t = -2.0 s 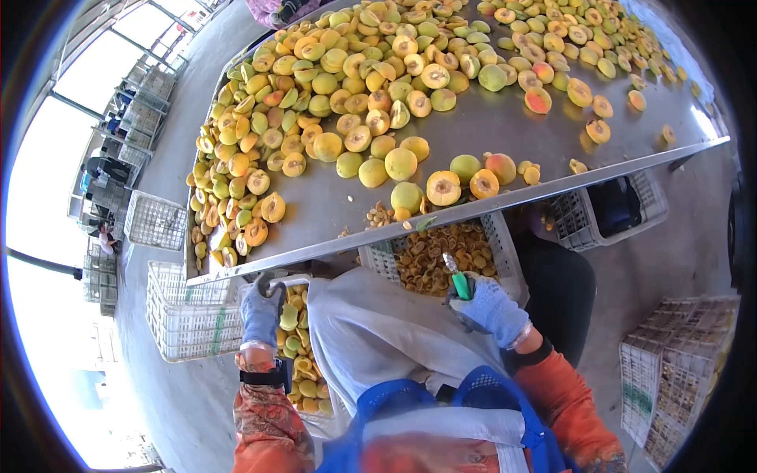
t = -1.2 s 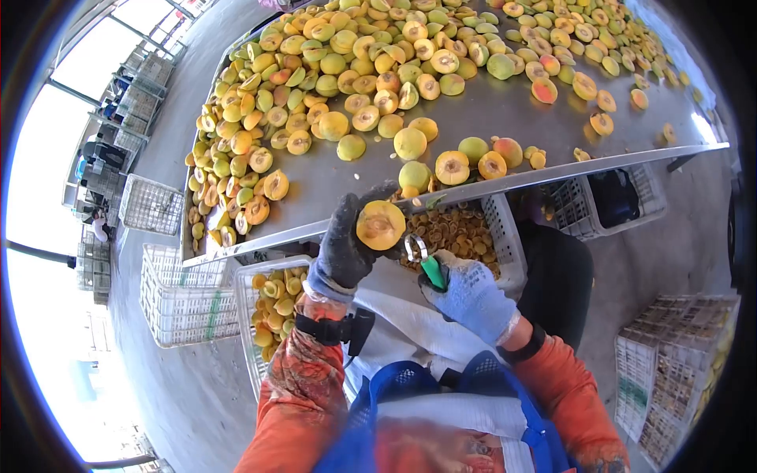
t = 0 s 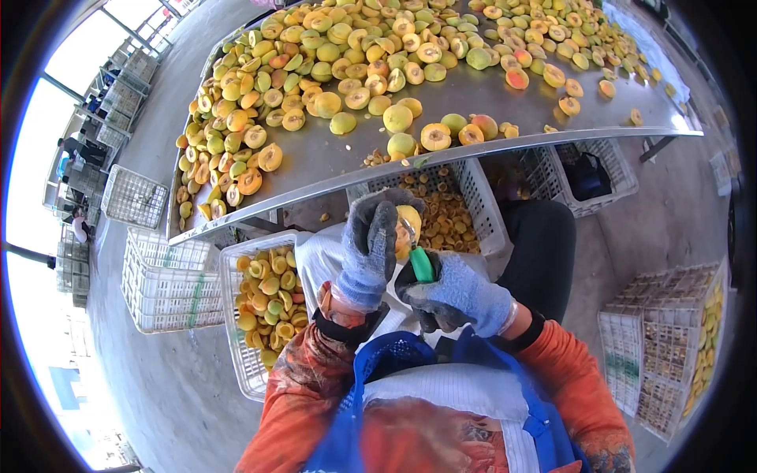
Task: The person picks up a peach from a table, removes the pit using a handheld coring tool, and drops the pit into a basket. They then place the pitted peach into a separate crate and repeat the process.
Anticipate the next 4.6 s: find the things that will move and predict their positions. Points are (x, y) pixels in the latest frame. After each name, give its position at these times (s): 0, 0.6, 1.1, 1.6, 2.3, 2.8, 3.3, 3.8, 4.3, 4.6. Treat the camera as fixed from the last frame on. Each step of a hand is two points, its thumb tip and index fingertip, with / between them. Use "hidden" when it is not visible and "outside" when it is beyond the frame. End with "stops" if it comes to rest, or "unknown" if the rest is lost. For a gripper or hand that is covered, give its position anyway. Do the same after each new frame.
green-handled coring tool: (419, 259) (423, 260) (451, 233) (445, 222) (420, 208) (405, 250) (420, 266) (401, 269) (424, 267) (429, 261)
yellow peach half: (406, 229) (419, 231) (389, 211) hidden hidden hidden hidden hidden hidden hidden
large yellow peach half: (397, 118) (397, 118) (397, 118) (397, 118) (399, 186) (391, 228) (406, 250) (392, 241) (415, 245) (423, 236)
left hand: (393, 211)/(400, 198) (426, 197)/(425, 206) (376, 179)/(400, 181) (372, 123)/(359, 117) (385, 161)/(406, 156) (391, 215)/(388, 189) (415, 230)/(415, 216) (398, 214)/(408, 211) (427, 235)/(438, 231) (426, 202)/(444, 211)
right hand: (410, 292)/(408, 294) (417, 293)/(405, 293) (451, 261)/(439, 263) (442, 233)/(450, 227) (419, 228)/(430, 209) (402, 273)/(409, 255) (415, 288)/(422, 265) (394, 303)/(392, 302) (421, 300)/(411, 301) (430, 291)/(418, 294)

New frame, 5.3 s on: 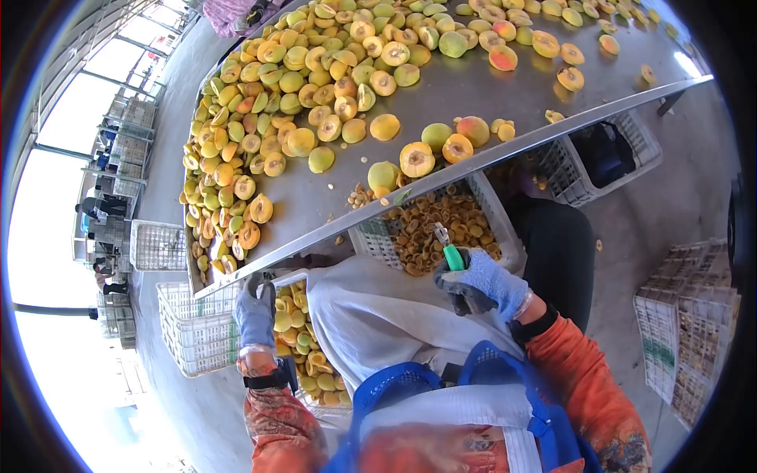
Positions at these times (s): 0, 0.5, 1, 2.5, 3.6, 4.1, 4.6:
green-handled coring tool: (451, 252) (452, 245) (428, 250) (419, 320) (403, 301) (448, 251) (457, 249)
yellow-green peach half: (383, 176) (365, 175) (342, 196) (409, 287) (386, 267) (284, 292) hidden
left hand: (268, 283)/(262, 276) (375, 175)/(371, 153) (319, 168)/(354, 163) (415, 259)/(429, 258) (353, 235)/(389, 228) (289, 288)/(279, 269) (432, 166)/(419, 135)
right hand: (440, 279)/(441, 280) (444, 267)/(445, 271) (422, 270)/(431, 258) (415, 353)/(407, 348) (409, 329)/(396, 328) (437, 282)/(438, 277) (448, 269)/(450, 272)

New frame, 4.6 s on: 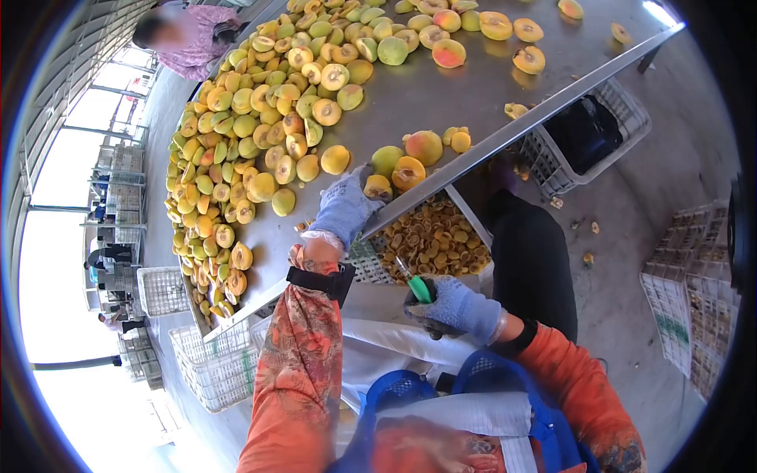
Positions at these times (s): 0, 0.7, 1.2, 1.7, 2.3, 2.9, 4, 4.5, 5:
green-handled coring tool: (416, 285) (366, 335) (380, 359) (367, 389) (387, 382) (378, 378) (409, 291) (404, 288) (427, 278)
orange-yellow peach half: (377, 188) (328, 330) (342, 364) (356, 355) (378, 352) (376, 340) (275, 349) hidden hidden
small green peach half: (283, 202) (283, 202) (283, 202) (283, 202) (283, 202) (283, 202) (283, 202) (286, 199) (265, 267)
left hand: (381, 199)/(364, 167) (286, 324)/(312, 296) (307, 354)/(341, 331) (337, 330)/(364, 323) (370, 329)/(389, 320) (366, 314)/(385, 312) (274, 346)/(263, 336) (291, 209)/(272, 189) (228, 266)/(257, 243)
right hand: (408, 309)/(413, 308) (367, 347)/(378, 334) (378, 377)/(382, 361) (362, 420)/(366, 409) (392, 412)/(388, 406) (384, 401)/(378, 399) (403, 316)/(404, 311) (400, 315)/(404, 315) (424, 294)/(434, 278)

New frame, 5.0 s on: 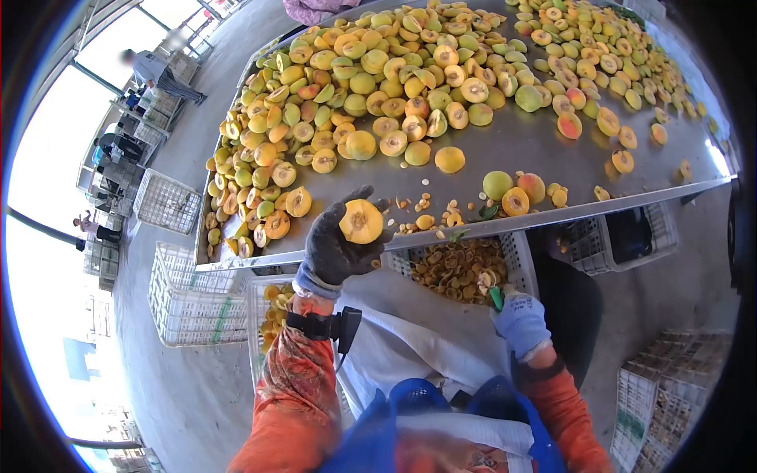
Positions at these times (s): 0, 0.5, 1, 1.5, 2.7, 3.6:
green-handled coring tool: (496, 296) (423, 335) (437, 356) (438, 370) (443, 360) (490, 172)
small green peach half: (361, 221) (397, 339) (429, 328) hidden (443, 336) hidden
left hand: (336, 201)/(370, 194) (387, 335)/(409, 308) (424, 303)/(442, 297) (441, 300)/(442, 285) (462, 320)/(466, 330) (270, 342)/(266, 333)
right hand: (488, 309)/(500, 298) (419, 350)/(430, 334) (420, 380)/(422, 374) (418, 395)/(417, 385) (433, 394)/(426, 385) (498, 181)/(500, 169)

